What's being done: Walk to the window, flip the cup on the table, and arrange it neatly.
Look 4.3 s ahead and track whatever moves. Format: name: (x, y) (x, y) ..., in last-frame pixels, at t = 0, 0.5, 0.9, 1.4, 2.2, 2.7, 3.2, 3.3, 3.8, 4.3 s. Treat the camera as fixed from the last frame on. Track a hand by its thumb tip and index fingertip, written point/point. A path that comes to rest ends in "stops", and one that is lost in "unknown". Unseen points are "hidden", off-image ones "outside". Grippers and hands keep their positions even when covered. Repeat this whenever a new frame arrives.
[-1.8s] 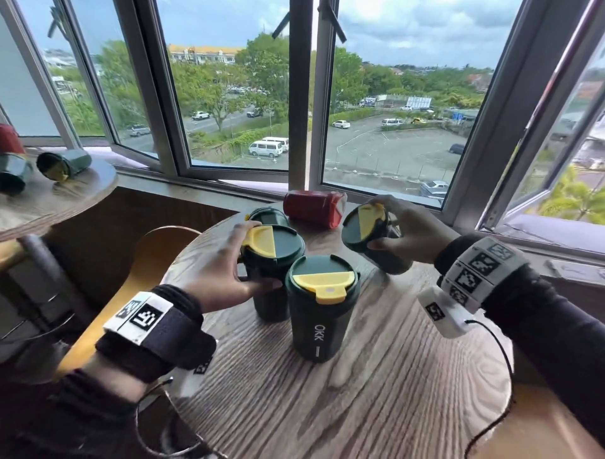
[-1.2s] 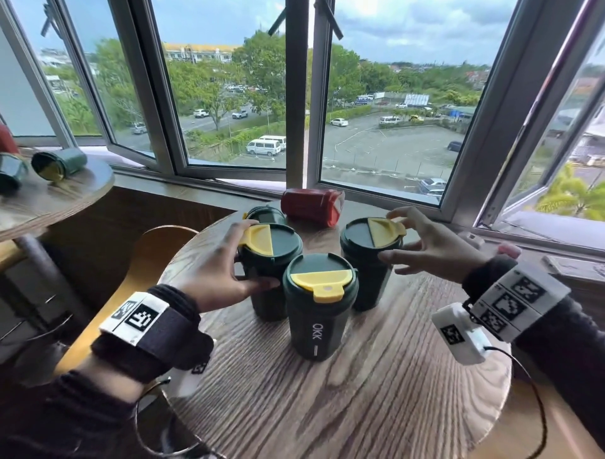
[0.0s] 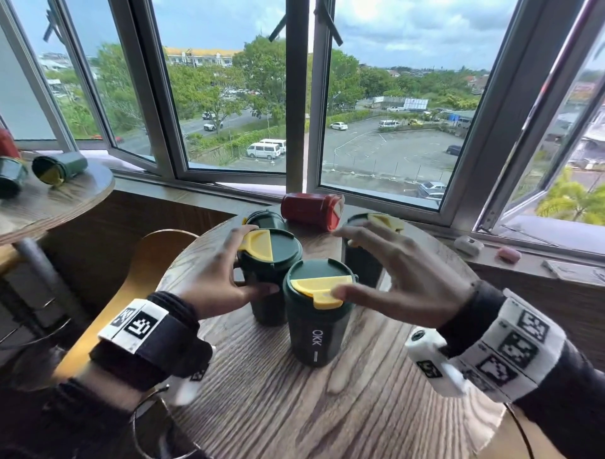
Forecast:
green cup with yellow lid flap: (319, 312) (330, 307) (335, 299) (337, 297) stops
green cup with yellow lid flap: (270, 274) (279, 273) stops
red cup with white lid flap: (312, 211) (312, 211) (312, 211) (312, 211) (312, 211) (315, 210) (320, 210) (324, 209) (330, 218) (329, 216)
left hand: (276, 286)/(263, 223) (288, 284)/(269, 221) (298, 279)/(277, 220) (294, 281)/(277, 221) (301, 278)/(281, 218) (292, 279)/(280, 220) (291, 256)/(284, 220) stops
right hand: (336, 287)/(332, 225) (328, 326)/(322, 252) (332, 313)/(328, 244) (338, 318)/(331, 241) (349, 199)/(341, 178) (343, 212)/(319, 195) (339, 198)/(324, 192) (340, 196)/(325, 190) (334, 185)/(319, 184) (329, 205)/(321, 182)

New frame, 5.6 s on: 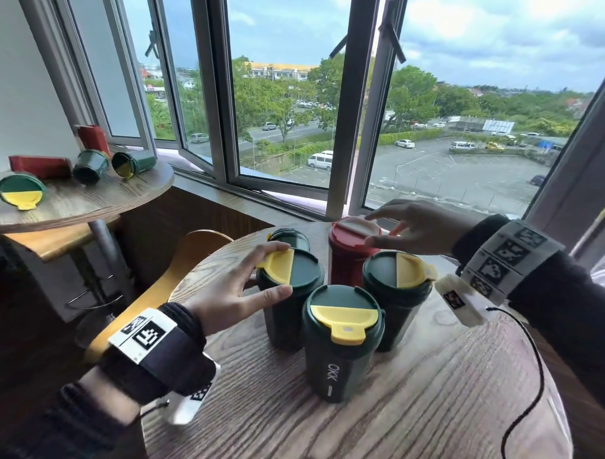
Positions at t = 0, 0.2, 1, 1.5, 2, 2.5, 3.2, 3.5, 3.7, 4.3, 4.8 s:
green cup with yellow lid flap: (394, 298) (394, 298) (386, 284) (392, 284) (390, 283) (396, 289) stops
green cup with yellow lid flap: (288, 239) (288, 239) (280, 254) (283, 241) (289, 241) (292, 235) (301, 235) (301, 234) (300, 234) (301, 234) (311, 236)
left hand: (290, 291)/(293, 248) (289, 291)/(293, 244) (296, 232)/(285, 234) (296, 223)/(281, 216) (288, 257)/(293, 222) (279, 252)/(304, 214) (289, 254)/(311, 213) (289, 257)/(311, 211) (294, 256)/(311, 210) (293, 253)/(305, 212) (302, 256)/(316, 210)
right hand: (366, 243)/(361, 220) (384, 258)/(368, 235) (372, 276)/(364, 248) (368, 275)/(369, 247) (367, 273)/(368, 249) (372, 253)/(375, 234) (365, 248)/(374, 222) (359, 258)/(371, 226) (365, 253)/(378, 228) (359, 251)/(351, 215) (367, 241)/(361, 207)

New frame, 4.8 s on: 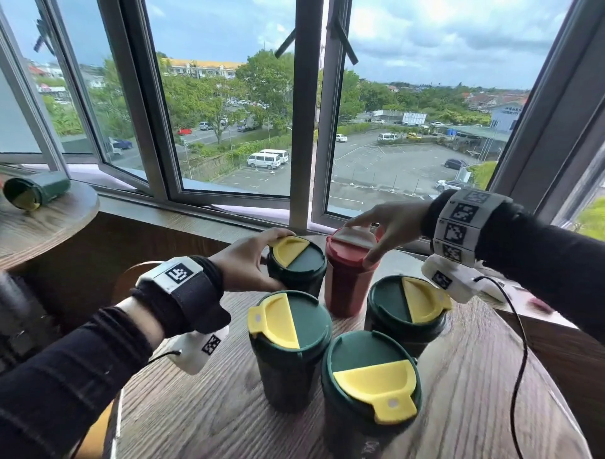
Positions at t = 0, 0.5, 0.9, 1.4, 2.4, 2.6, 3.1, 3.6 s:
green cup with yellow lid flap: (369, 397) (369, 397) (369, 397) (369, 397) (369, 397) (369, 397) (369, 397) (381, 391)
green cup with yellow lid flap: (289, 350) (289, 350) (289, 350) (289, 350) (289, 350) (289, 350) (289, 350) (303, 347)
green cup with yellow lid flap: (406, 316) (406, 316) (406, 316) (406, 316) (393, 294) (392, 293) (392, 277) (392, 277)
left hand: (291, 292)/(295, 235) (298, 295)/(302, 233) (298, 296)/(297, 228) (265, 289)/(280, 247) (272, 310)/(286, 267) (275, 309)/(290, 270) (287, 391)/(302, 290) (305, 379)/(311, 287)
right hand: (360, 265)/(343, 224) (362, 264)/(345, 223) (366, 273)/(349, 229) (427, 317)/(384, 264) (424, 320)/(391, 264) (422, 316)/(393, 259) (400, 458)/(359, 325) (390, 440)/(365, 326)

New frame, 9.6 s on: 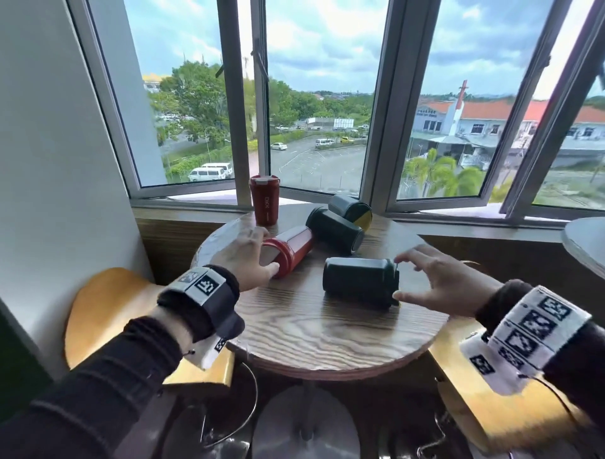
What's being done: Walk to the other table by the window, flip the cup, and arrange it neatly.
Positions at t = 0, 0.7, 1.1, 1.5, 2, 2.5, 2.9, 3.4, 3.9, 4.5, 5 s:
red cup with white lid flap: (287, 251) (287, 246) (290, 249) (290, 240) (289, 250) (290, 249) (285, 245) (283, 240) stops
green cup with yellow lid flap: (361, 280) (362, 272) (359, 271) (351, 259) (342, 254) (337, 256) (327, 263) (315, 265) (313, 258) stops
left hand: (278, 265)/(266, 236) (281, 272)/(273, 234) (276, 251)/(279, 240) (283, 221)/(280, 220) (279, 214)/(271, 224) (299, 250)/(288, 210) (289, 243)/(282, 203) (289, 240)/(285, 204) (288, 235)/(284, 200) stops
right hand: (394, 298)/(392, 263) (378, 297)/(364, 244) (375, 293)/(362, 251) (362, 275)/(355, 231) (335, 254)/(337, 217) (332, 261)/(328, 218) (321, 269)/(319, 223) (307, 269)/(309, 223) (304, 261)/(309, 217) (303, 261)/(308, 217) (325, 216)/(334, 205)

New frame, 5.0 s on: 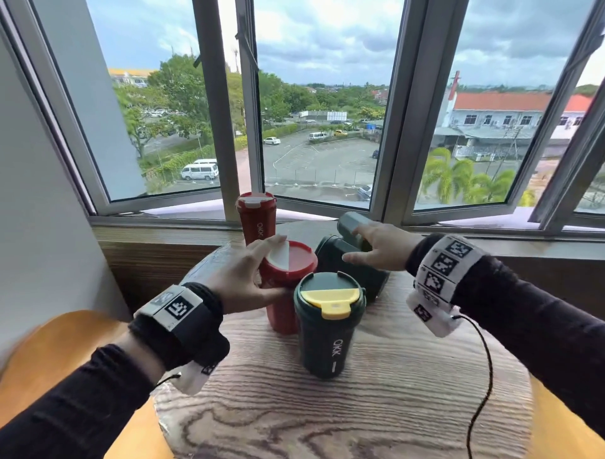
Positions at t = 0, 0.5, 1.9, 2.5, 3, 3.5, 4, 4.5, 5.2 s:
green cup with yellow lid flap: (350, 264) (352, 265) (388, 288) (377, 288) (372, 288) (375, 292) stops
green cup with yellow lid flap: (356, 227) (356, 227) (356, 227) (356, 227) (356, 227) (356, 227) (356, 227) (368, 231) (368, 236)
left hand: (293, 289)/(285, 230) (293, 290)/(285, 232) (292, 292)/(286, 233) (297, 295)/(288, 234) (296, 294)/(286, 233) (294, 295)/(278, 236) (292, 300)/(276, 237) (298, 292)/(277, 236) (297, 276)/(276, 236)
right hand: (342, 256)/(352, 236) (350, 282)/(349, 234) (392, 306)/(402, 236) (385, 299)/(385, 247) (378, 301)/(379, 248) (376, 308)/(382, 249) (395, 279)/(389, 246) (381, 247)/(365, 217) (383, 231)/(358, 227)

